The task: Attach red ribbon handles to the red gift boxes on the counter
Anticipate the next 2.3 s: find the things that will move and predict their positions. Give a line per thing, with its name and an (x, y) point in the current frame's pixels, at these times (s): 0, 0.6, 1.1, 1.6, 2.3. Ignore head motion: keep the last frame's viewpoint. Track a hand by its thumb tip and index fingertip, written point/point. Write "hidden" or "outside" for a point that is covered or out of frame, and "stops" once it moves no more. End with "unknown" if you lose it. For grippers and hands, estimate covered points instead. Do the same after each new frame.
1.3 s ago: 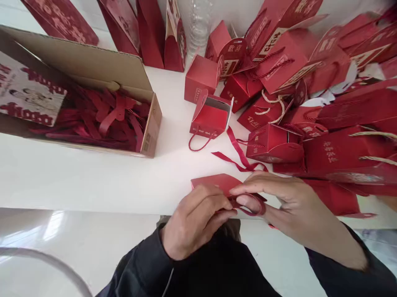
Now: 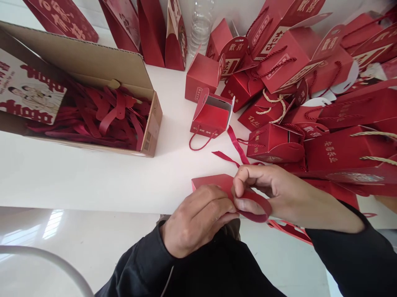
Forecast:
red strap handle: (256, 205) (259, 211) (252, 206) (254, 214) (253, 213)
right hand: (236, 214)/(239, 201) (248, 208)/(239, 205) (238, 202)/(234, 199) (246, 215)/(234, 211) (251, 214)/(237, 204)

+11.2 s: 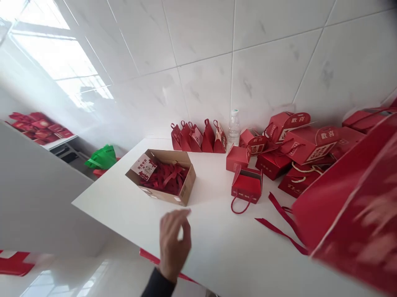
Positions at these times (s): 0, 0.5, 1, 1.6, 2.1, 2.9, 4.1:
open cardboard box of red straps: (163, 176) (160, 181) (178, 230) (186, 224) (189, 224) (193, 230) (199, 222)
left hand: (182, 217)/(190, 212) (174, 190)/(177, 191) (202, 239)/(202, 216) (185, 228)/(186, 225) (165, 239)/(184, 224) (176, 279)/(184, 275) (147, 246)/(127, 238)

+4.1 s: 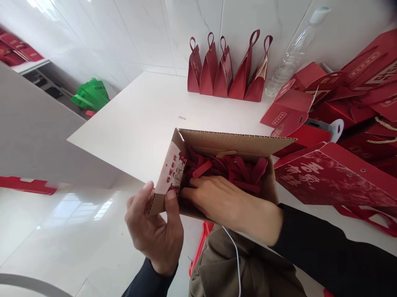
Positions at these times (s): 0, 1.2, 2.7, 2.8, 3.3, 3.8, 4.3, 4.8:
open cardboard box of red straps: (218, 173) (208, 170) (156, 140) stops
gold strap handle: hidden hidden hidden outside outside (344, 271) (339, 253) (338, 250)
left hand: (172, 193)/(149, 183) (163, 192)/(150, 183) (337, 276)/(329, 269) outside/(350, 290) outside/(322, 259) outside outside outside
right hand: (194, 199)/(188, 201) (177, 197)/(185, 200) unknown

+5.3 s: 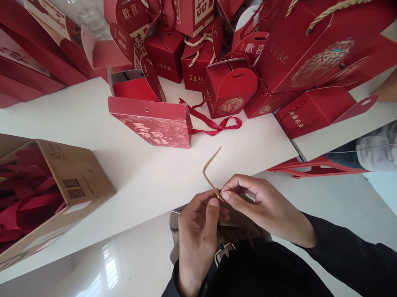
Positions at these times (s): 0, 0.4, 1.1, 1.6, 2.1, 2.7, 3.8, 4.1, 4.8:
red floral gift box with gold characters: (152, 123) (152, 123) (152, 123) (152, 123) (166, 155) (174, 176) (185, 188) (183, 177) (180, 201)
gold strap handle: (207, 175) (205, 176) (214, 190) (226, 160) (217, 159) (216, 164) (208, 194) (210, 174) (200, 163)
left hand: (219, 196)/(223, 195) (213, 197)/(211, 190) (210, 191)/(211, 196) (135, 137)/(74, 103) (152, 172)/(142, 166) (165, 191)/(169, 188) (205, 204)/(198, 195) (193, 190)/(190, 176) (172, 171)/(160, 172)
right hand: (220, 193)/(224, 203) (221, 190)/(226, 201) (213, 188)/(217, 197) (227, 153)/(224, 158) (219, 150)/(217, 158) (224, 174)/(222, 175) (212, 198)/(213, 199) (212, 178)/(216, 179) (208, 164)/(202, 168)

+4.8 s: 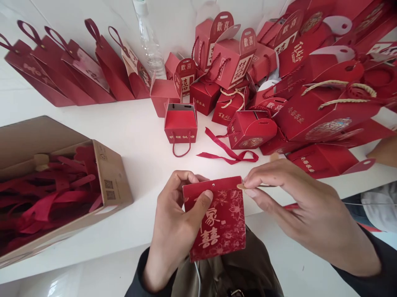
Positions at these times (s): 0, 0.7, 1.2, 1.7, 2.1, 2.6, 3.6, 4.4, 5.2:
red floral gift box with gold characters: (215, 219) (213, 210) (207, 207) (211, 201) (207, 197) (206, 194) (210, 193) stops
gold strap handle: (243, 186) (232, 192) (224, 195) (241, 187) (231, 187) (227, 186) (239, 192) stops
left hand: (213, 188)/(200, 187) (213, 196)/(213, 188) (220, 201)/(221, 198) (213, 200)/(216, 202) (215, 205)/(216, 208) (213, 205)/(216, 206) (214, 196)/(215, 193) (212, 196)/(214, 194) (214, 199)/(217, 195)
right hand: (249, 188)/(246, 191) (231, 195)/(222, 199) (233, 193)/(224, 194) unknown

